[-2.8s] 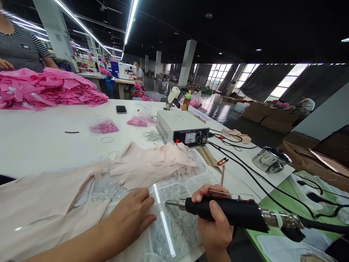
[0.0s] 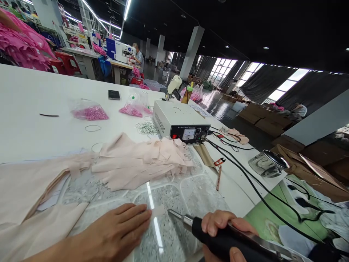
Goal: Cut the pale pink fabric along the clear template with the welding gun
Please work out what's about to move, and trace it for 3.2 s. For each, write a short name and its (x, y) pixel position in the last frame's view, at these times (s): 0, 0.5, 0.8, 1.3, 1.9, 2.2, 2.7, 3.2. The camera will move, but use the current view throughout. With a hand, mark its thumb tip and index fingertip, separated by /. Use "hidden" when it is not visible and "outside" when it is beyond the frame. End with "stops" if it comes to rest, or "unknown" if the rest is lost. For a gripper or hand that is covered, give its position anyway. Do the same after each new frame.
black handheld welding gun: (234, 242) (234, 239) (229, 236) (228, 233) (229, 224) (226, 221) (223, 218) (215, 213)
pale pink fabric piece: (109, 240) (107, 246) (106, 247) (105, 247) (107, 246) (103, 247) (101, 254) (101, 256)
right hand: (239, 243)/(237, 225) (235, 238)/(229, 220) (232, 233)/(225, 220) (230, 228)/(222, 216) (221, 215)/(217, 207) (216, 211)/(213, 203) (210, 207)/(208, 198) (202, 205)/(199, 198)

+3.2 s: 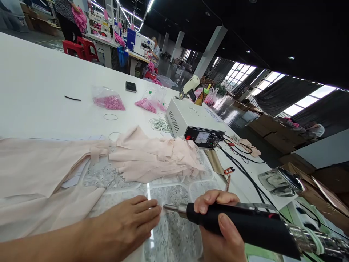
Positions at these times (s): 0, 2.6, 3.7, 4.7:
black handheld welding gun: (240, 224) (281, 243) outside (281, 261)
pale pink fabric piece: (117, 240) (121, 238) hidden (123, 232)
left hand: (153, 229)/(165, 221) (129, 252)/(147, 228) unknown
right hand: (225, 212)/(220, 205) (253, 236)/(245, 221) outside/(260, 254) outside/(252, 241)

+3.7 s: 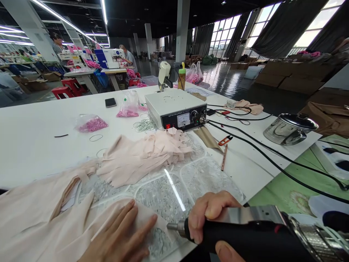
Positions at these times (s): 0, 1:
black handheld welding gun: (243, 237) (224, 222)
right hand: (219, 243)/(211, 220) (207, 228)/(202, 210)

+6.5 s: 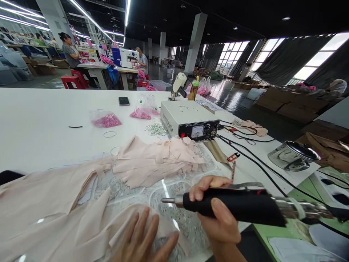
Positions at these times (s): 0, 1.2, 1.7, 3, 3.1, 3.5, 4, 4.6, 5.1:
black handheld welding gun: (234, 205) (285, 252) outside outside outside outside outside outside outside
pale pink fabric piece: hidden (142, 231) (143, 231) (135, 234) (135, 233) (137, 235) stops
right hand: (215, 198)/(214, 190) (270, 249)/(258, 230) outside/(271, 250) outside/(264, 260) outside/(265, 260) outside/(266, 261) outside outside outside

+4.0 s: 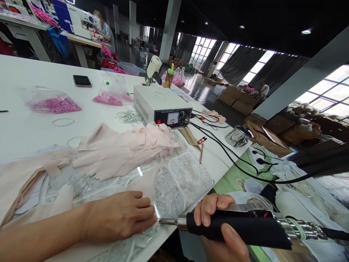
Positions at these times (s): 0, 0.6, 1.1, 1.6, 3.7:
black handheld welding gun: (239, 228) (239, 230) (238, 232) (239, 235) (249, 240)
pale pink fabric piece: (112, 227) (112, 226) (113, 226) (112, 227) (130, 213)
right hand: (229, 225)/(222, 210) (229, 227)/(223, 213) (225, 229)/(219, 218) (224, 233)/(217, 218) (228, 229)/(221, 218)

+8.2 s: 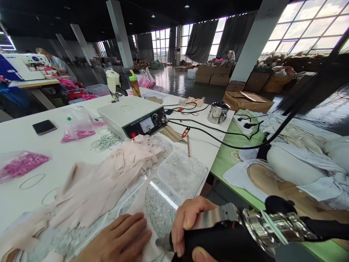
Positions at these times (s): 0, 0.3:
right hand: (195, 259)/(188, 229) outside/(186, 236)

